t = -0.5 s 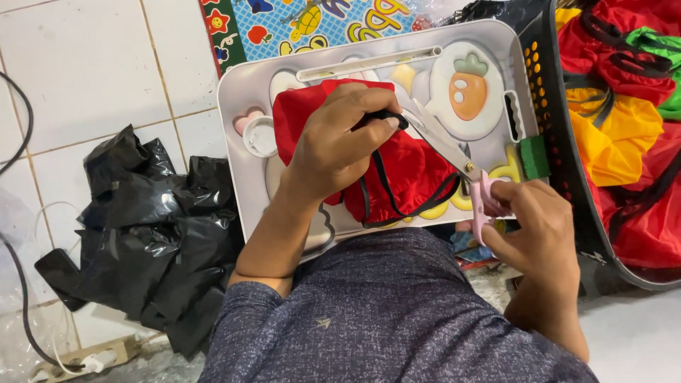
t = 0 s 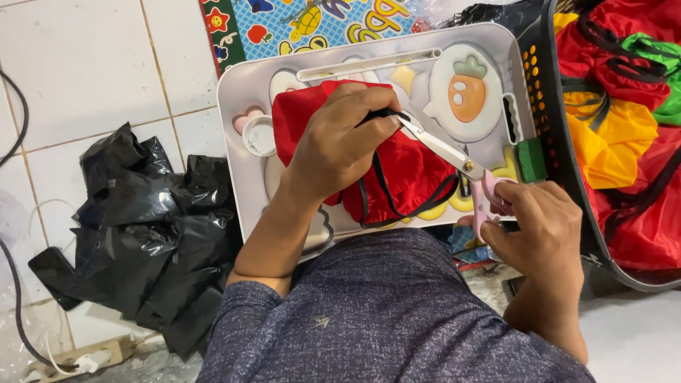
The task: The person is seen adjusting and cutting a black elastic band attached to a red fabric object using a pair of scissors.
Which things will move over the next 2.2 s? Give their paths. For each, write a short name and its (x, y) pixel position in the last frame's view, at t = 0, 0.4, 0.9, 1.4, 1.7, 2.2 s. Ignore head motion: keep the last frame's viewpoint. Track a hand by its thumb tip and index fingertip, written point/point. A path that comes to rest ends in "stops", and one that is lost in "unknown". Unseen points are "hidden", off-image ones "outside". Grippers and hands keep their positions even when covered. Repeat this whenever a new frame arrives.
pink-handled scissors: (469, 167) (470, 163) (470, 167) (482, 162) (465, 169) (455, 169)
right hand: (474, 211)/(497, 192) (475, 208)/(498, 191) (487, 206)/(499, 196) (472, 217)/(497, 193) (471, 228)/(486, 193) (455, 236)/(473, 195)

